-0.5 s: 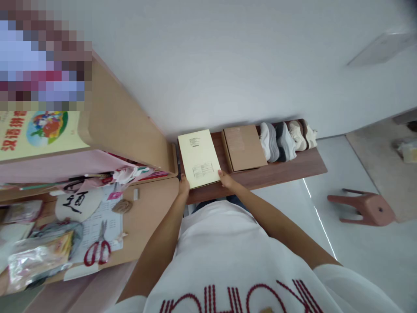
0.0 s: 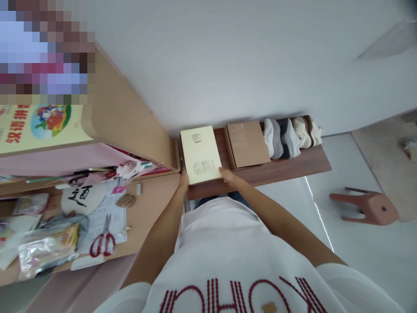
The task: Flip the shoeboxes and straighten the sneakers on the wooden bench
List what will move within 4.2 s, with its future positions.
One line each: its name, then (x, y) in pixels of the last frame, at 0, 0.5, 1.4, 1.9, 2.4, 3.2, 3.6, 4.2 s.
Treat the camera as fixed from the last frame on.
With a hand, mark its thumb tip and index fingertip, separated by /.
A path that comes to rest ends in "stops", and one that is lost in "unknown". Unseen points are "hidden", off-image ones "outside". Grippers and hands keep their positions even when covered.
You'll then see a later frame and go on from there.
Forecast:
pale yellow shoebox: (201, 155) (204, 154) (200, 153) (206, 151) (211, 151) (203, 155) stops
right hand: (219, 166)/(215, 168) (220, 165)/(216, 167) (207, 168)/(209, 161) (217, 166)/(221, 158) (223, 164)/(226, 157) (217, 168)/(216, 165) (216, 166)/(216, 164) (221, 168)/(225, 160)

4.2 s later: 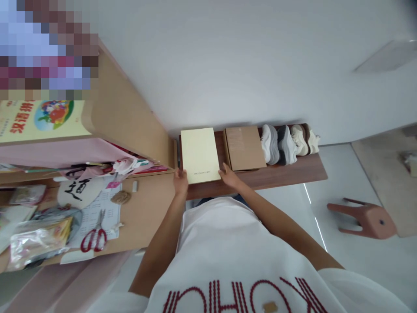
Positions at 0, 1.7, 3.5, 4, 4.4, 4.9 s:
brown cardboard shoebox: (245, 148) (239, 147) (242, 148) (235, 150) stops
left hand: (184, 170)/(179, 166) (230, 159)/(229, 160) (231, 166)/(229, 165) unknown
right hand: (217, 170)/(221, 163) (253, 155)/(252, 152) (262, 155)/(260, 149) (250, 161)/(248, 155) unknown

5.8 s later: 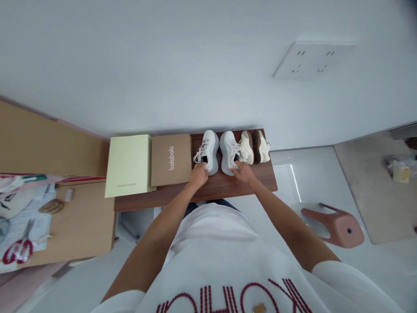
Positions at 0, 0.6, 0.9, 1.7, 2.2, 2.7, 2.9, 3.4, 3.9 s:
left hand: (206, 172)/(208, 166) (211, 170)/(213, 168) (210, 170)/(212, 169) (249, 168)/(243, 160) (246, 164)/(245, 159) (250, 163)/(250, 160) (250, 165)/(250, 161) (254, 168)/(256, 159) (181, 210)/(183, 204)
right hand: (231, 170)/(233, 166) (223, 169)/(224, 168) (223, 170)/(224, 169) (265, 159)/(267, 154) (263, 162)/(263, 157) (263, 162)/(262, 160) (262, 164)/(260, 161) (264, 162)/(262, 157) (235, 206)/(233, 202)

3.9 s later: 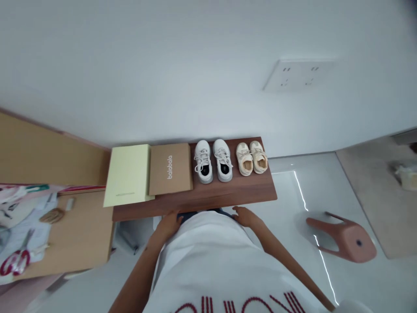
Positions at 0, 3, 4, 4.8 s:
left hand: (178, 220)/(180, 214) (132, 212)/(131, 196) (153, 188)/(154, 182) (178, 203)/(176, 189)
right hand: (233, 216)/(231, 212) (133, 198)/(139, 190) (182, 182)/(191, 176) (185, 180)/(184, 176)

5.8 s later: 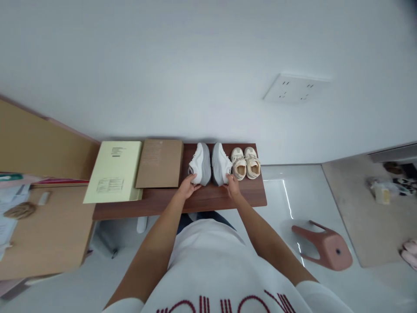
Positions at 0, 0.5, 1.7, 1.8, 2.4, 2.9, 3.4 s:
pale yellow shoebox: (115, 171) (115, 171) (115, 171) (115, 171) (110, 175) (107, 175) (103, 176)
left hand: (197, 175)/(196, 176) (213, 190)/(213, 188) (240, 190)/(239, 190) (229, 201)/(228, 199) (117, 198)/(123, 191) (79, 207)/(87, 201) (74, 199)/(83, 193)
right hand: (228, 175)/(227, 178) (247, 180)/(249, 177) unknown

